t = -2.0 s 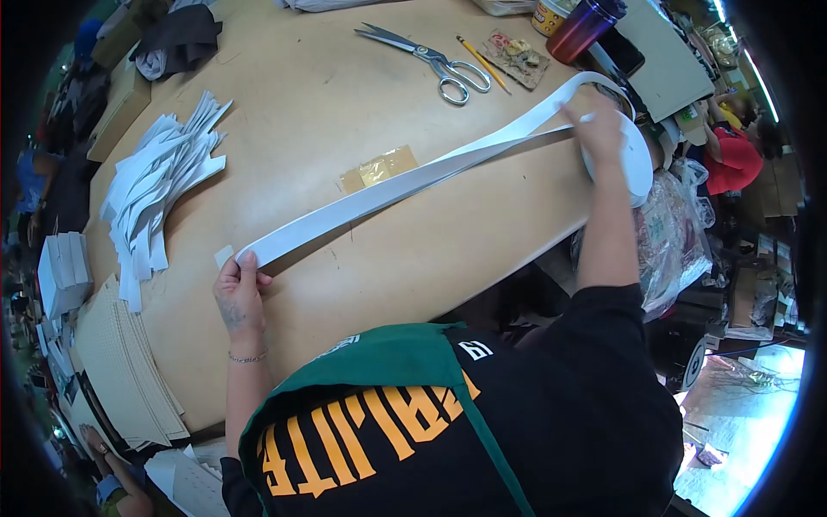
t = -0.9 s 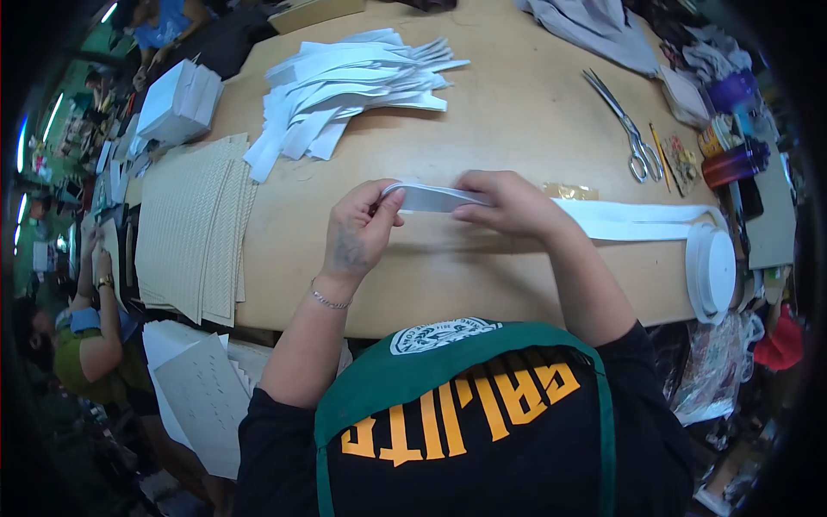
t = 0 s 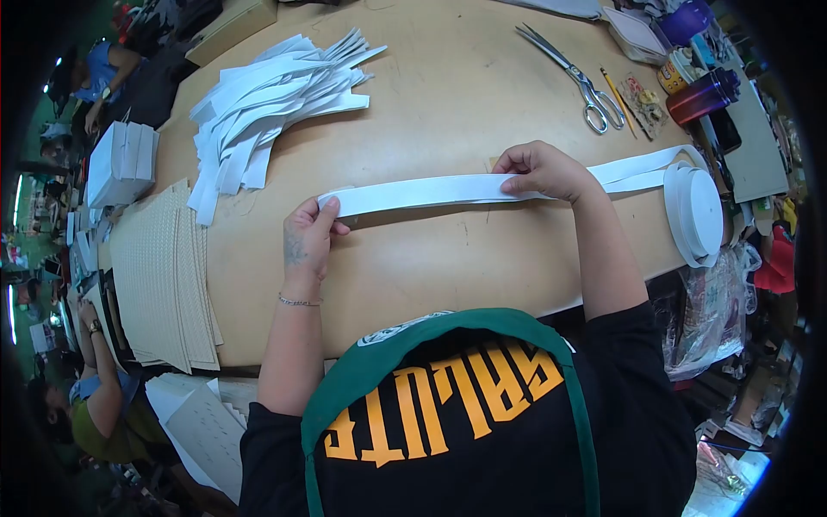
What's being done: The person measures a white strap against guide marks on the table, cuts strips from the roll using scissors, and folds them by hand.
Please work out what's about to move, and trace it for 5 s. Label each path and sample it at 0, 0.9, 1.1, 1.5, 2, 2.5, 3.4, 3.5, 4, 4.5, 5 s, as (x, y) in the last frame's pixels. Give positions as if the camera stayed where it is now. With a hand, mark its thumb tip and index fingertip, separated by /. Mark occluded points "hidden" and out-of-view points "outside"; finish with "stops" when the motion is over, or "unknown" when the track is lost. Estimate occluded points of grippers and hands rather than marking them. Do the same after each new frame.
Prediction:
long white strap: (465, 189) (452, 191) (448, 191) (444, 193) (476, 189) (398, 211) (484, 213) (436, 192) (394, 195) (391, 197) (381, 202)
left hand: (335, 197)/(344, 197) (334, 202)/(342, 204) (334, 201)/(343, 202) (335, 204)/(343, 204) (344, 202)/(354, 199) (355, 198)/(367, 201) (425, 218)/(456, 228) (397, 197)/(425, 206) (345, 224)/(338, 219) (364, 206)/(359, 206) (338, 213)/(333, 206)
right hand: (506, 191)/(497, 179) (461, 208)/(464, 192) (466, 208)/(466, 205) (465, 215)/(471, 209) (352, 215)/(352, 193) (365, 195)/(368, 195) (499, 200)/(502, 196) (454, 182)/(462, 179) (396, 186)/(405, 187) (398, 187)/(405, 177) (376, 193)/(381, 191)

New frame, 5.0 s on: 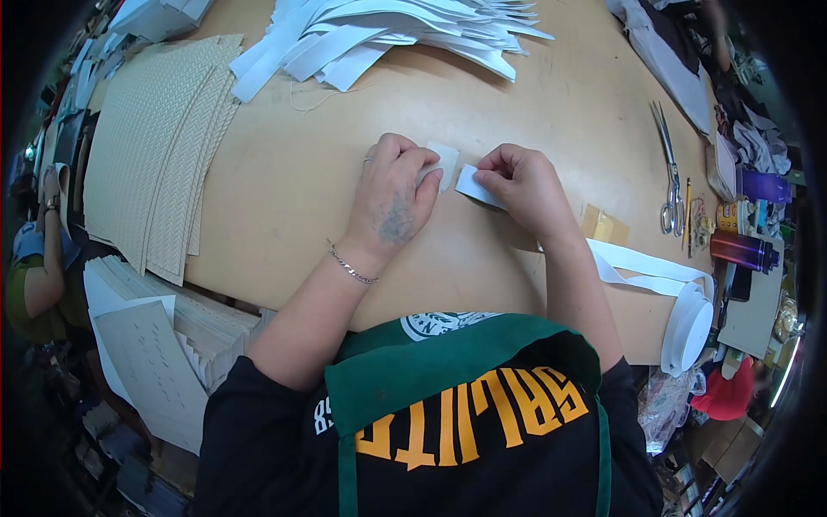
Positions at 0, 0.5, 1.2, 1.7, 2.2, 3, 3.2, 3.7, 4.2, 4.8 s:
long white strap: (481, 186) (474, 181) (469, 180) (469, 178) (470, 177) (576, 236) (561, 234) (608, 228) (600, 230) (616, 240)
left hand: (434, 173)/(431, 162) (435, 184)/(434, 176) (445, 191)/(441, 184) (448, 192)/(437, 192) (447, 192)/(438, 190) (456, 215)/(475, 194) (460, 216)/(487, 190) (460, 211)/(480, 189) (453, 218)/(480, 190) (456, 205)/(478, 189)
right hand: (483, 176)/(485, 175) (482, 170)/(483, 168) (474, 169)/(479, 168) (469, 170)/(477, 167) (468, 170)/(477, 170) (465, 168)/(478, 162) (508, 199)/(513, 164) (652, 279)/(650, 238) (648, 275)/(673, 240) (566, 238)/(562, 224)

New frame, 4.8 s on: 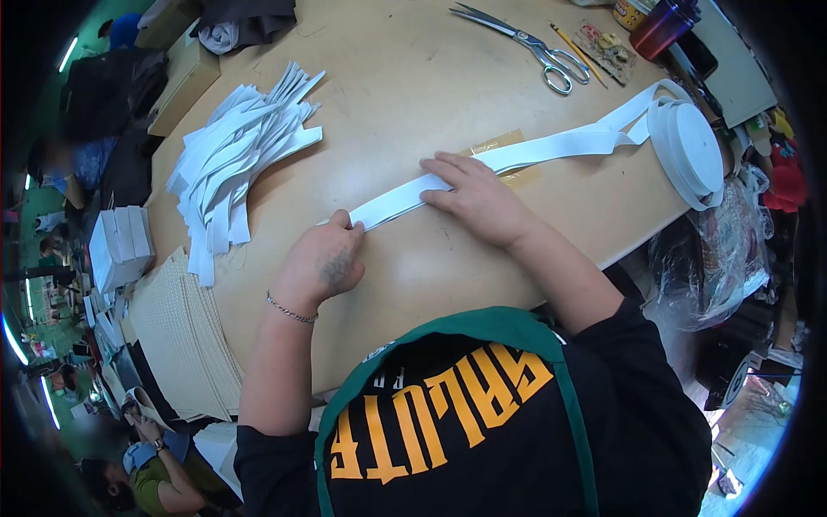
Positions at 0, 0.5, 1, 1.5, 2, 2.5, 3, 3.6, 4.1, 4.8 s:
large silver scissors: (535, 47) (535, 47) (535, 47) (535, 47) (535, 47) (528, 44) (558, 75) (533, 273) (515, 244) (513, 244)
long white strap: (498, 159) (454, 177) (480, 168) (489, 167) (523, 156) (486, 160) (482, 160) (488, 160) (472, 165) (466, 167)
left hand: (344, 258)/(356, 232) (355, 258)/(366, 221) (369, 267)/(388, 217) (393, 251)/(393, 202) (446, 239)/(425, 190) (440, 243)/(418, 192) (436, 245)/(416, 193) (431, 245)/(416, 193) (423, 246)/(416, 194) (421, 245)/(416, 195)
right hand: (444, 204)/(435, 196) (479, 197)/(468, 186) (460, 217)/(447, 192) (456, 215)/(443, 189) (459, 216)/(445, 192) (557, 75)/(560, 70) (556, 112)/(573, 121) (547, 326)/(547, 331) (519, 291)/(528, 307) (510, 290)/(516, 308)

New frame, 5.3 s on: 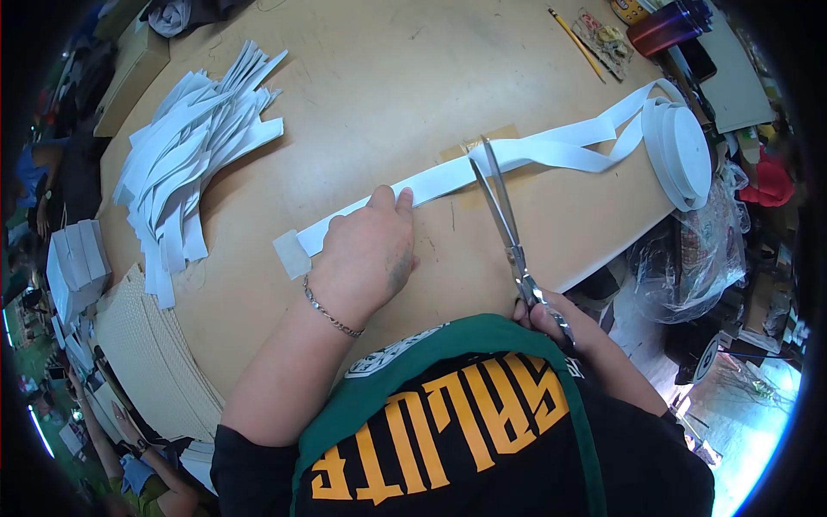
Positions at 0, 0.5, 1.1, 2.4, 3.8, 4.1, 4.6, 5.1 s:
large silver scissors: (517, 260) (540, 276) (511, 240) (590, 96) (520, 32) stops
long white strap: (459, 172) (505, 170) (515, 172) (560, 167) (560, 167) (584, 154) (601, 158) (604, 161)
short white strap strips: hidden hidden hidden (393, 199) (381, 270) (163, 162) hidden hidden
left hand: (405, 261)/(396, 200) (408, 262)/(400, 200) (408, 261)/(398, 197) (408, 266)/(400, 197) (368, 298)/(358, 288) (151, 201)/(141, 185) (491, 223)/(477, 166) (497, 194)/(490, 189)
right hand: (521, 309)/(518, 317) (549, 323)/(548, 337) (513, 275)/(520, 309) (583, 133)/(589, 161) (401, 265)/(400, 240) (489, 183)/(480, 142) (496, 204)/(504, 186) (503, 196)/(500, 171)

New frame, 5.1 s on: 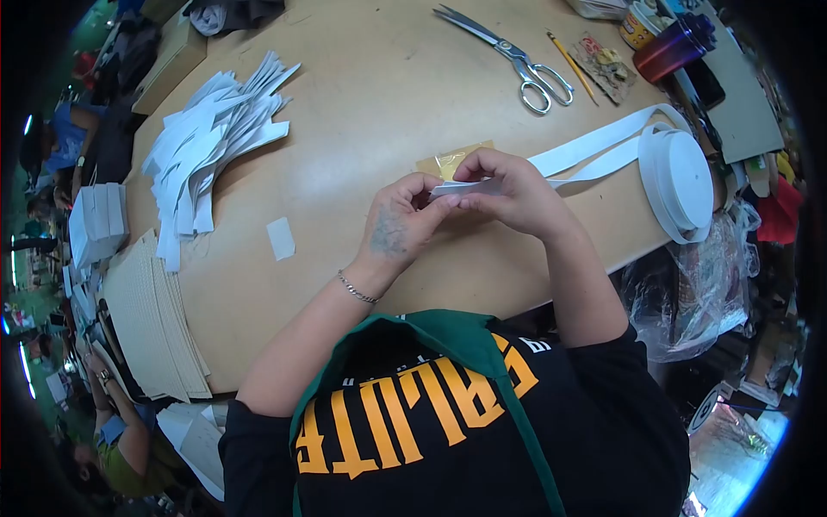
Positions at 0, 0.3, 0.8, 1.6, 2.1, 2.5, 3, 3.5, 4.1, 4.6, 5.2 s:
long white strap: (543, 165) (544, 164) (536, 171) (509, 180) (461, 210) (457, 260) (360, 255) (482, 223) (430, 242) (346, 287) (289, 255)
roll of white strap: (678, 182) (678, 182) (678, 182) (682, 164) (674, 168) stops
left hand: (454, 200)/(451, 196) (456, 193)/(446, 197) (450, 184)/(447, 187) (320, 261)/(323, 263) (329, 268)/(328, 264) (335, 235)/(338, 228) (340, 204)/(355, 208) (308, 231)/(318, 226) (254, 272)/(261, 272) (315, 254)/(325, 252) (302, 244)/(308, 235)
right hand: (461, 203)/(462, 181) (460, 195)/(462, 180) (513, 176)/(526, 138) (696, 220)/(691, 196) (524, 204)/(527, 162) (354, 236)/(361, 230) (358, 217)/(366, 218) (381, 240)/(403, 223) (428, 233)/(457, 220) (363, 254)/(357, 202) (317, 236)/(325, 228)

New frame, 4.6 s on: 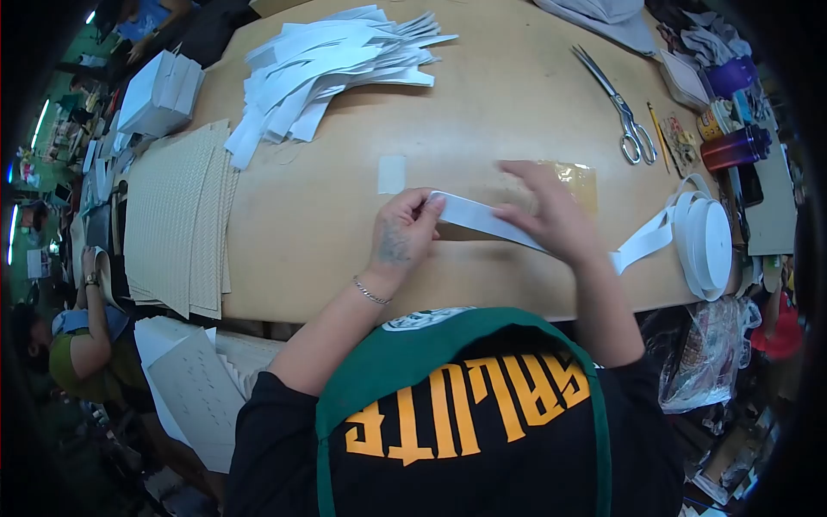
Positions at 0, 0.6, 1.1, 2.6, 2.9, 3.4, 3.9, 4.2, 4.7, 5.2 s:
long white strap: (504, 225) (453, 187) (435, 178) (423, 176) (421, 176) (425, 177) (528, 198) (513, 177) (524, 179) (527, 177)
left hand: (442, 197)/(445, 200) (428, 183)/(430, 179) (405, 182)/(408, 184) (396, 193)/(402, 179) (397, 192)/(401, 180) (370, 174)/(369, 164) (405, 178)/(408, 169) stops
right hand: (498, 211)/(506, 166) (441, 183)/(445, 181) (422, 173)/(424, 170) (425, 172)/(429, 168) (425, 172)/(429, 169) (424, 171)/(429, 169) (423, 172)/(433, 158) (574, 191)/(574, 177) (581, 186)/(594, 181) (516, 222)/(534, 195)

